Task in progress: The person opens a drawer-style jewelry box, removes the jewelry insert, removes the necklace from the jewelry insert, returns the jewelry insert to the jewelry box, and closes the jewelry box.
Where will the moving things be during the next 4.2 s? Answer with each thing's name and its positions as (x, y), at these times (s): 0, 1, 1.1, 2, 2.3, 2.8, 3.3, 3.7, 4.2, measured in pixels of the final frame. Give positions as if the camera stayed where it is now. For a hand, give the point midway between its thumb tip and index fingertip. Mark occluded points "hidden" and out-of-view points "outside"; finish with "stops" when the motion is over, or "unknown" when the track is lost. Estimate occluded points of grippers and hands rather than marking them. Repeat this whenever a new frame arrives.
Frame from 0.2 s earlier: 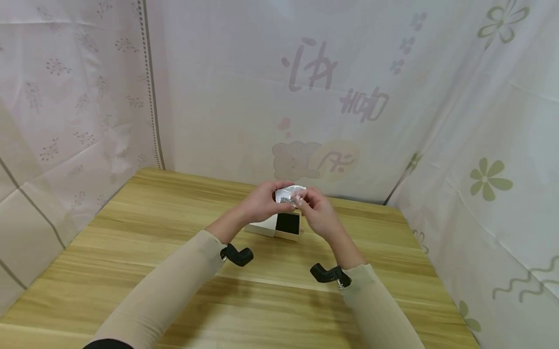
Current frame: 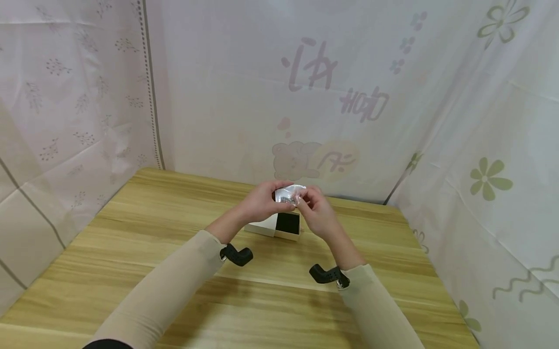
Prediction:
thin silver necklace: (287, 200) (287, 200) (288, 199) (299, 197) (311, 185) (334, 168) (357, 164) (354, 160) (356, 171)
right hand: (303, 200) (305, 201) (306, 201) (310, 195) (323, 186) (347, 167) (367, 154) (370, 156) (371, 165)

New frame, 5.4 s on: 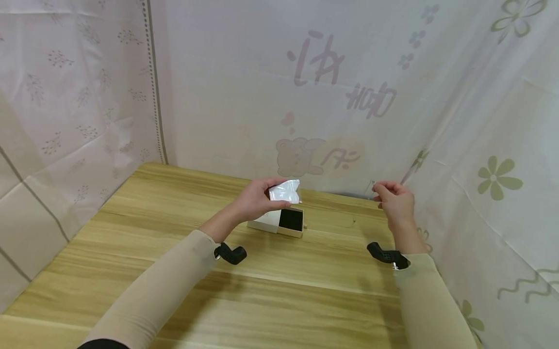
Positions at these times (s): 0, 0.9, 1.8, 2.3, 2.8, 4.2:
thin silver necklace: (368, 192) (355, 213) (348, 224) (347, 225) (349, 226) hidden
right hand: (384, 185) (373, 203) (362, 222) (361, 225) (361, 218) (312, 197)

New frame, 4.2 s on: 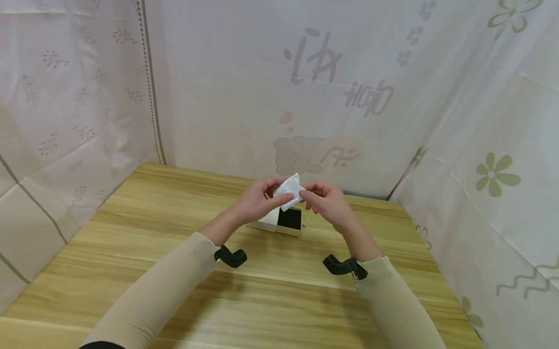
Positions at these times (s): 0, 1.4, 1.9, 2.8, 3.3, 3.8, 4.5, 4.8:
small clear plastic pouch with white insert: (289, 191) (293, 201) (289, 201) (289, 204) (287, 204) (286, 202) (296, 206) (297, 206)
left hand: (301, 191) (297, 193) (295, 191) (294, 197) (294, 194) (293, 193) (283, 189) (284, 190)
right hand: (310, 194) (302, 193) (306, 194) (301, 194) (305, 196) (304, 195) (315, 205) (316, 206)

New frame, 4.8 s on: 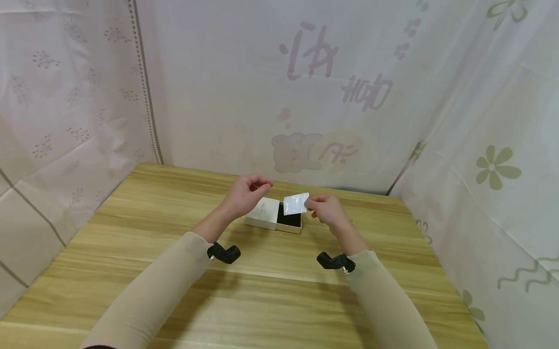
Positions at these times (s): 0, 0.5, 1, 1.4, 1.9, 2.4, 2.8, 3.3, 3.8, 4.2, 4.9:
small clear plastic pouch with white insert: (295, 204) (294, 206) (293, 207) (293, 207) (292, 207) (289, 210) (289, 210) (288, 212) stops
left hand: (281, 187) (281, 190) (279, 202) (279, 208) stops
right hand: (314, 203) (313, 205) (312, 206) (312, 205) (311, 206) (307, 209) (307, 212) (304, 215) (306, 215) (311, 212) (314, 217)

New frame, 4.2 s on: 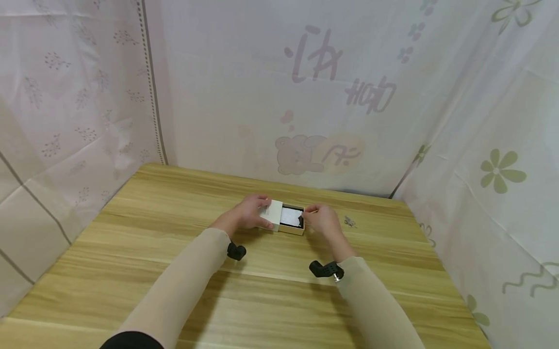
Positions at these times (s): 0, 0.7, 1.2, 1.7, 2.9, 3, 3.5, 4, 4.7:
right hand: (314, 214) (317, 218) (315, 222) (315, 223) (313, 222) (313, 222) (309, 222) (307, 221) (304, 220)

